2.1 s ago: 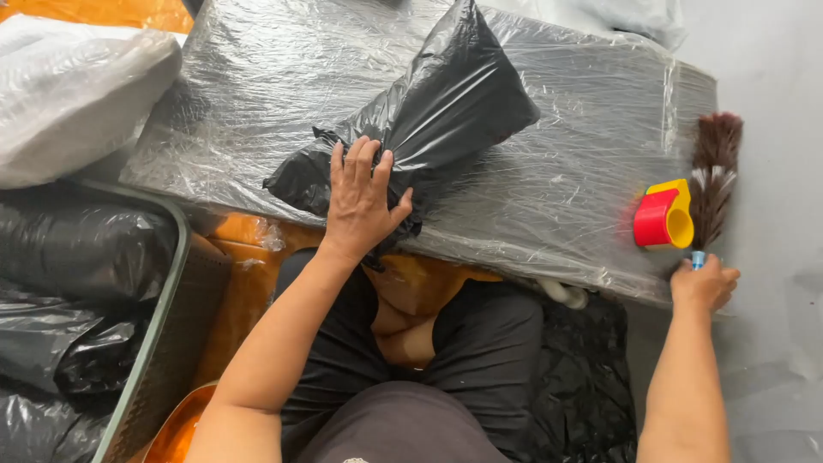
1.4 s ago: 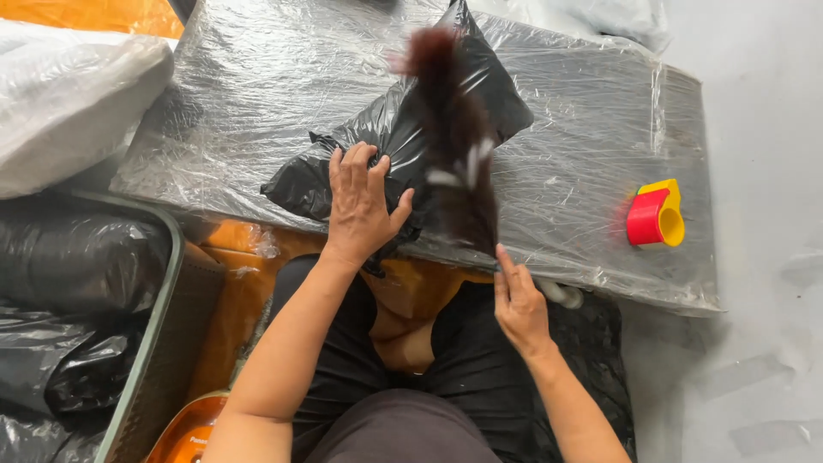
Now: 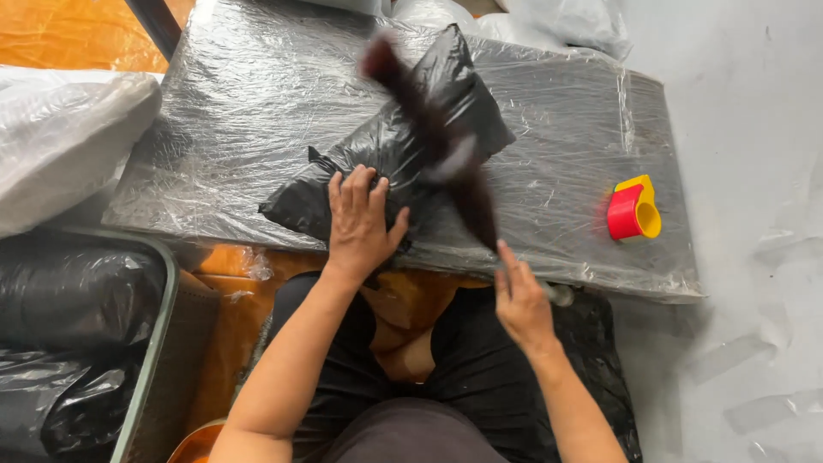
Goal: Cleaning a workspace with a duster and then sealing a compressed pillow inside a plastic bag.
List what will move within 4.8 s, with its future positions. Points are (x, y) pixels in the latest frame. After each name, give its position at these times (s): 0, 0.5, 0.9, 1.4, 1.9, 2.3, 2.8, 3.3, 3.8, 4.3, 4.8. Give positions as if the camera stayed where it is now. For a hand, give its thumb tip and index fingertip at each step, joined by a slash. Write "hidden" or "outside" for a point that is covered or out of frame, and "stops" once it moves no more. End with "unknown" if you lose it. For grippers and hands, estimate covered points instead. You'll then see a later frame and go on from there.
black plastic-wrapped package: (401, 144) (388, 140) (387, 138) (410, 148) (405, 156) (408, 141) (380, 144) (394, 142) (424, 160) (429, 157) (433, 151)
brown feather duster with blue handle: (453, 165) (439, 187) (507, 192) (560, 113) (473, 138) (436, 177) (472, 190) (555, 181) (574, 182) stops
left hand: (405, 210)/(384, 182) (363, 161)/(340, 143) (362, 165)/(339, 150) (406, 218)/(389, 192) (409, 222)/(394, 196) (399, 210)/(380, 185) (349, 143)/(327, 133) (393, 155)/(361, 142) (340, 170)/(338, 121) (399, 206)/(392, 196) (407, 193)/(402, 196)
right hand: (500, 274)/(500, 245) (453, 290)/(458, 265) (486, 274)/(490, 261) (598, 207)/(595, 183) (533, 248)/(523, 217) (513, 270)/(509, 242) (464, 296)/(469, 277) (548, 253)/(568, 231) (504, 236)/(528, 210) (459, 225)/(487, 193) (439, 229)/(443, 200)

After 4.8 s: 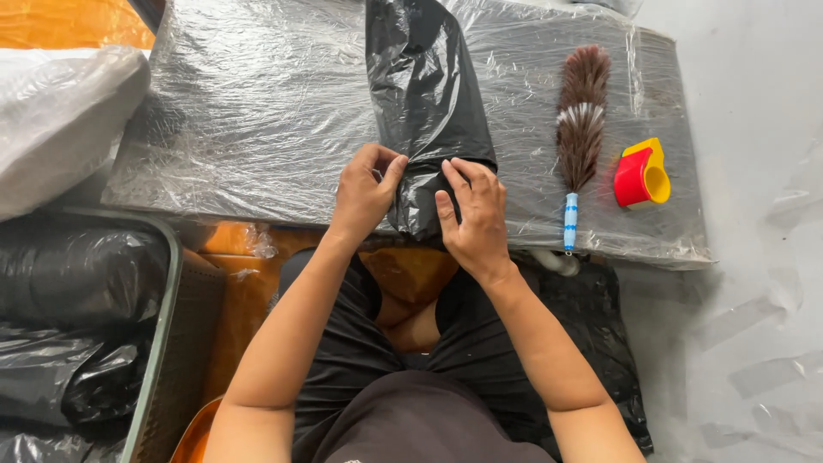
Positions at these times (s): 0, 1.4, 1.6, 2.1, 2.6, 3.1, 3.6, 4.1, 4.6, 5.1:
black plastic-wrapped package: (431, 113) (414, 121) (410, 121) (394, 121) (391, 128) (432, 132) (439, 117) (439, 124) (428, 128) (422, 121)
left hand: (405, 158)/(400, 162) (401, 189)/(383, 185) (396, 188)/(381, 186) (370, 170)/(351, 172) (401, 188)/(339, 161) (439, 175)/(430, 121) (456, 155)/(454, 158) (470, 162)/(463, 168) (452, 170)/(445, 167) (443, 171)/(437, 170)
right hand: (438, 194)/(441, 164) (474, 183)/(470, 163) (468, 181)/(472, 158) (459, 171)/(465, 148) (453, 163)/(451, 144) (506, 174)/(497, 154) (472, 210)/(483, 177) (469, 198)/(475, 169) (494, 198)/(485, 182) (499, 197)/(461, 183)

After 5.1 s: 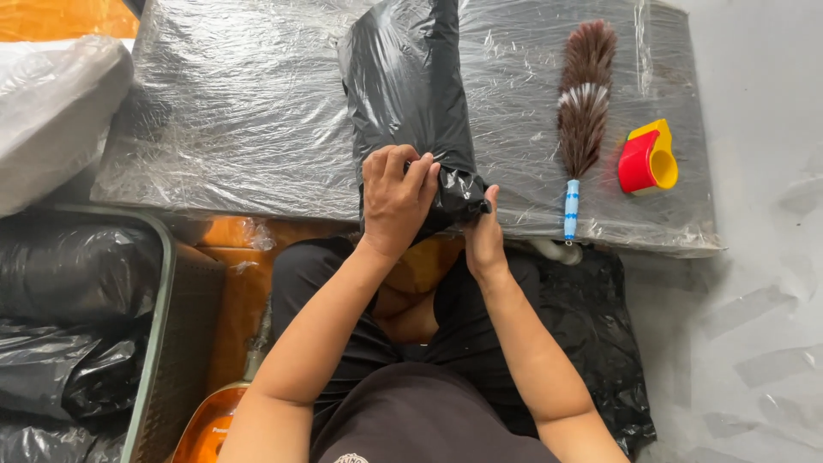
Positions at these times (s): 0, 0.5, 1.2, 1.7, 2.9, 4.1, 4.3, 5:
black plastic-wrapped package: (411, 111) (425, 115) (442, 119) (450, 114) (453, 119) (459, 121) (456, 117) (424, 104)
brown feather duster with blue handle: (581, 126) (581, 126) (581, 126) (581, 126) (476, 152) (729, 159) (710, 140) (634, 204)
left hand: (434, 163)/(428, 162) (476, 147)/(458, 157) (392, 188)/(391, 154) (374, 166)/(375, 153) (345, 152)/(382, 125) (363, 176)/(388, 138) (365, 177)/(387, 136) (439, 223)/(403, 150)
right hand: (494, 188)/(455, 174) (495, 195)/(462, 188) (511, 203)/(530, 168) (551, 190)/(553, 175) (554, 259)/(554, 226) (724, 250)/(745, 220) (697, 230)/(726, 204) (513, 154)/(490, 141)

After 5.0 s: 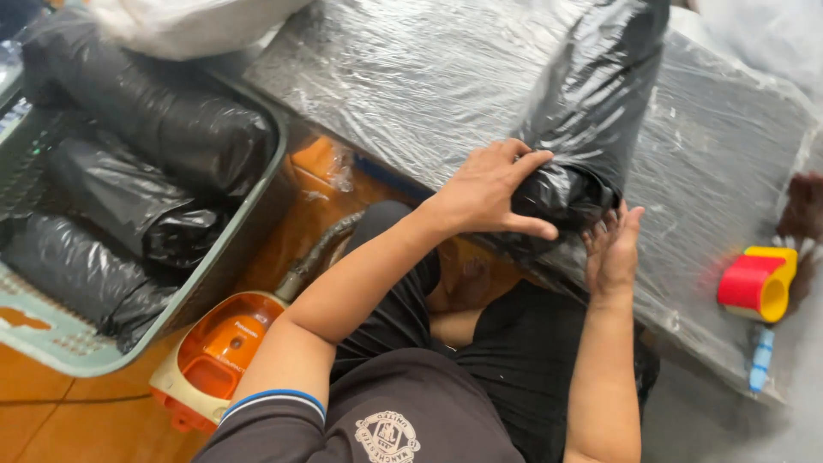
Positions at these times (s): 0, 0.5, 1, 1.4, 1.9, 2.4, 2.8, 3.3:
black plastic-wrapped package: (594, 122) (538, 134) (325, 101) outside (15, 235) (34, 245) (41, 260) (66, 255)
left hand: (553, 238)/(548, 155) (515, 130)/(497, 117) (311, 174)/(327, 135) outside/(10, 241) (82, 227)/outside (100, 222)/(27, 230) (199, 220)/(147, 213) (255, 128)/(246, 122)
right hand: (641, 207)/(615, 185) (613, 198)/(581, 175) (437, 193)/(434, 154) (354, 237)/(345, 210) (395, 247)/(385, 233) (496, 295)/(495, 283) (500, 318)/(495, 305) (496, 333)/(484, 333)

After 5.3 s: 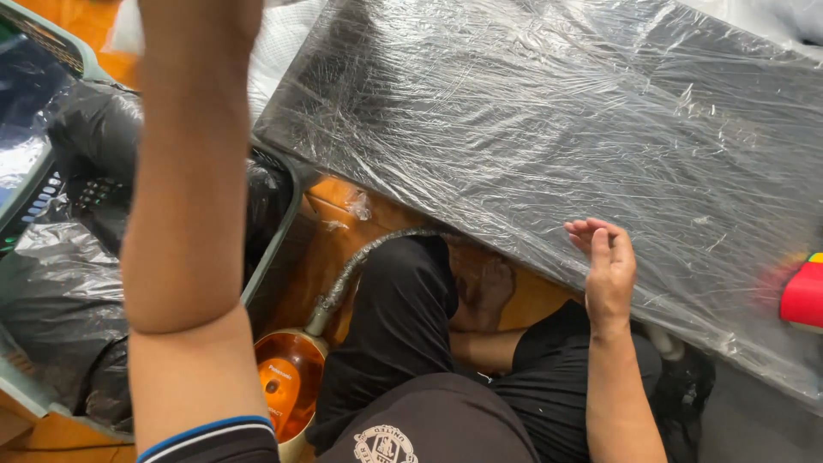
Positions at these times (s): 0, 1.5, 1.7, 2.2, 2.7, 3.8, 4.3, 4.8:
white pillow in clear plastic bag: hidden (637, 197) (638, 202) (635, 203) (643, 186) (644, 158) (642, 154) (649, 159)
right hand: (606, 231)/(590, 224) (741, 339)/(782, 347) (527, 338)/(554, 319) (516, 290)/(518, 290) (495, 296)/(500, 296) (507, 278)/(497, 275) (514, 280)/(501, 282) (540, 296)/(525, 310)

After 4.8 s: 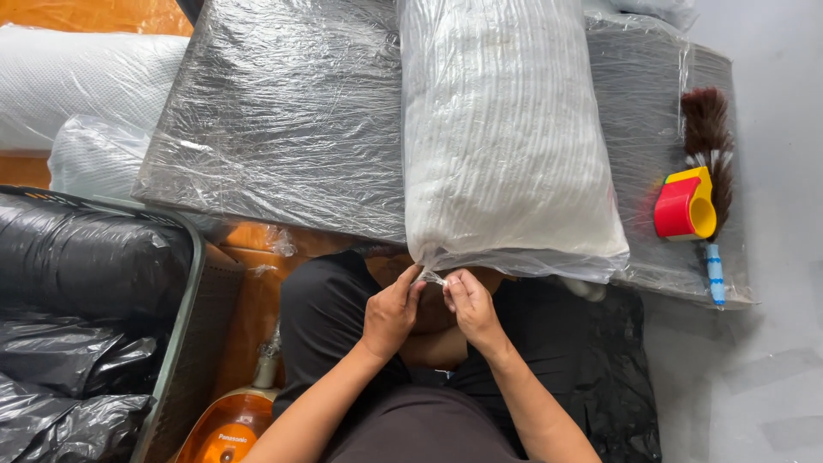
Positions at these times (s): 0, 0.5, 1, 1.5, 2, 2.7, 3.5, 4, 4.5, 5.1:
white pillow in clear plastic bag: (504, 129) (503, 124) (504, 124) (504, 125) (506, 123) (505, 128) (507, 159) (509, 144) (510, 145) (511, 170)
left hand: (422, 282)/(420, 269) (417, 281)/(425, 285) (419, 272)/(424, 293) (417, 277)/(423, 295) (426, 290)/(420, 296) (418, 276)/(412, 305) (424, 286)/(417, 310) (438, 271)/(443, 282) (440, 269)/(447, 275) (436, 294)/(441, 298)
right hand: (452, 275)/(444, 292) (399, 300)/(404, 305) (423, 251)/(396, 247) (438, 275)/(432, 276) (437, 286)/(437, 286) (434, 279)/(430, 278) (452, 289)/(450, 291) (451, 299)/(451, 299) (452, 311)/(452, 308) (464, 297)/(458, 299)

